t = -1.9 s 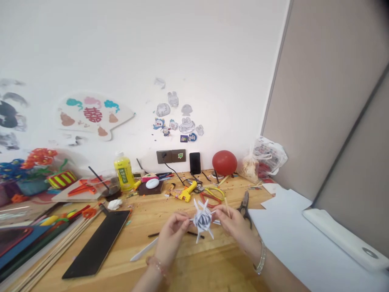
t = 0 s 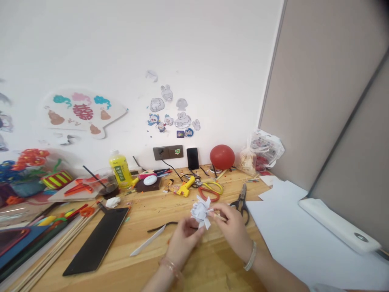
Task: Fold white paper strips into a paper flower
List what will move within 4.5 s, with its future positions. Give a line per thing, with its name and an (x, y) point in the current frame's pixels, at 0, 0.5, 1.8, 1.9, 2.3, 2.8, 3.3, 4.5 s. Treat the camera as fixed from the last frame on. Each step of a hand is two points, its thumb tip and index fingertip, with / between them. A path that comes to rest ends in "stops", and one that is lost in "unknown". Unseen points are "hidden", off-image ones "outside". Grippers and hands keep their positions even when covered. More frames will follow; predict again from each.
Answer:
white paper flower: (201, 213) (198, 217) (200, 246) (200, 245) (199, 244) (199, 244) (201, 241) (208, 235)
short wooden stick: (219, 217) (218, 217) (213, 219) (213, 219) (211, 220) (209, 219) (212, 220) (223, 236)
left hand: (204, 226)/(197, 223) (204, 227)/(205, 235) (202, 227)/(204, 224) (200, 226)/(204, 224) (199, 226)/(200, 231) (200, 227)/(200, 230) (199, 226)/(201, 223) (204, 236)/(211, 238)
right hand: (211, 213)/(208, 213) (209, 215)/(208, 216) (202, 229)/(199, 225) (202, 230)/(199, 225) (202, 229)/(202, 227) (202, 230)/(203, 228) (202, 225)/(198, 222) (210, 231)/(211, 233)

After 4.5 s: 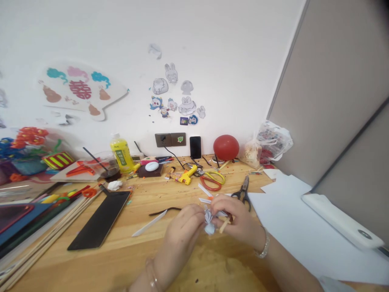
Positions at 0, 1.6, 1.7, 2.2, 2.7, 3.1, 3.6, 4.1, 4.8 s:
white paper flower: (210, 222) (208, 243) (209, 244) (208, 231) (205, 230) (204, 221) (204, 220) (204, 220) (201, 219)
short wooden stick: (225, 225) (207, 215) (207, 215) (213, 213) (213, 217) (216, 208) (218, 212) (217, 211) (216, 209)
left hand: (206, 223)/(213, 225) (210, 233)/(207, 229) (210, 235)/(206, 230) (206, 220)/(203, 224) (205, 216)/(201, 222) (200, 208)/(200, 217) (200, 208)/(199, 217) (203, 207)/(203, 211) (203, 209)/(200, 210)
right hand: (212, 219)/(213, 221) (207, 230)/(208, 226) (208, 231)/(208, 228) (205, 220)/(204, 221) (208, 224)/(203, 221) (210, 217)/(203, 216) (211, 217)/(202, 214) (211, 218)/(200, 213) (210, 215)/(202, 217)

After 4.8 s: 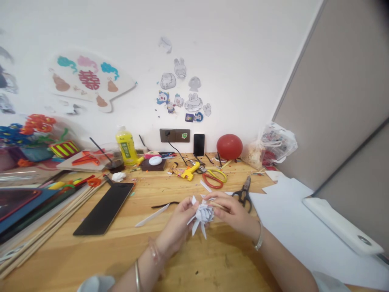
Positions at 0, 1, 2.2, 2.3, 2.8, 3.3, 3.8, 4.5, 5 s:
white paper flower: (204, 214) (202, 217) (207, 222) (207, 223) (208, 219) (209, 219) (208, 225) stops
short wooden stick: (218, 205) (223, 204) (214, 206) (212, 210) (217, 218) (214, 220) (220, 223) (214, 234) (216, 210)
left hand: (205, 204)/(202, 205) (195, 200)/(202, 200) (206, 211)/(207, 206) (205, 212)/(207, 206) (206, 211)/(208, 212) (206, 213)/(208, 213) (208, 215)/(207, 221) (205, 213)/(205, 221) (204, 213)/(208, 215)
right hand: (212, 211)/(204, 212) (213, 204)/(209, 208) (206, 207)/(203, 204) (207, 208)/(203, 204) (208, 207)/(204, 205) (205, 210)/(208, 214) (209, 214)/(211, 216) (211, 212)/(209, 219) (211, 212)/(207, 213)

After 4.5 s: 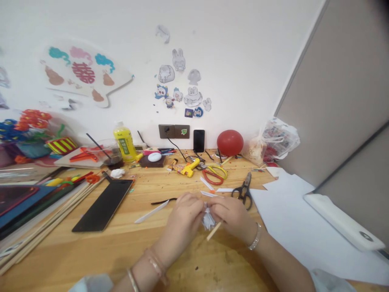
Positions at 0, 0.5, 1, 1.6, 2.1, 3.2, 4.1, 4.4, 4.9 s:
white paper flower: (208, 219) (207, 222) (206, 229) (207, 228) (207, 231) (208, 225) (207, 217) stops
short wooden stick: (214, 230) (216, 206) (207, 211) (210, 207) (207, 208) (216, 213) (223, 212) (219, 221) (216, 230)
left hand: (205, 209)/(205, 218) (204, 209)/(208, 211) (206, 212)/(206, 215) (202, 217)/(205, 222) (204, 218)/(204, 225) (206, 207)/(201, 212) (200, 202)/(200, 210) stops
right hand: (211, 208)/(209, 215) (211, 208)/(207, 209) (204, 212)/(205, 212) (205, 213)/(205, 213) (206, 214)/(205, 215) (208, 213)/(204, 215) (217, 213)/(206, 210) (214, 215)/(206, 212) (211, 210)/(207, 213)

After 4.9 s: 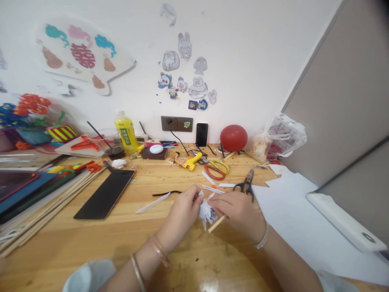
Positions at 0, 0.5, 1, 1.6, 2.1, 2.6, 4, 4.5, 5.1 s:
white paper flower: (207, 212) (207, 210) (211, 203) (213, 213) (215, 207) (215, 210) (211, 213) (211, 210) (207, 212)
short wooden stick: (217, 224) (217, 231) (229, 185) (225, 191) (228, 190) (214, 200) (223, 193) (222, 193) (220, 198)
left hand: (202, 196)/(202, 203) (201, 196)/(202, 201) (202, 191)/(204, 192) (211, 201)/(210, 198) (209, 199)/(207, 196) (211, 205)/(214, 203) (213, 203)/(210, 201) (211, 201)/(211, 199) (208, 197)/(206, 202)
right hand: (213, 204)/(208, 207) (212, 206)/(210, 209) (223, 186)/(218, 185) (214, 192)/(213, 195) (215, 193)/(214, 194) (213, 197)/(213, 202) (213, 202)/(213, 205) (212, 201)/(213, 204) (208, 210)/(206, 203)

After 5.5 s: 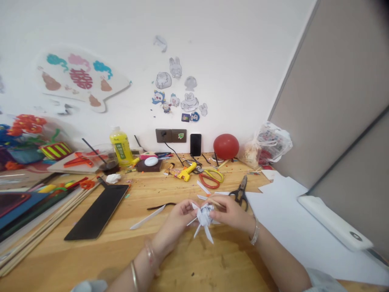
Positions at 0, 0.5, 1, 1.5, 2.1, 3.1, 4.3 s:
white paper flower: (204, 216) (206, 217) (201, 201) (202, 203) (201, 200) (200, 198) (204, 203)
left hand: (203, 210)/(200, 211) (206, 216)/(204, 211) (197, 204)/(191, 205) (200, 214)/(198, 196) (203, 206)/(191, 189) (204, 207)/(205, 216) (205, 211)/(205, 221)
right hand: (207, 215)/(203, 210) (208, 209)/(204, 209) (205, 211)/(205, 193) (204, 215)/(201, 197) (203, 208)/(200, 200) (208, 204)/(206, 208) (211, 200)/(211, 205)

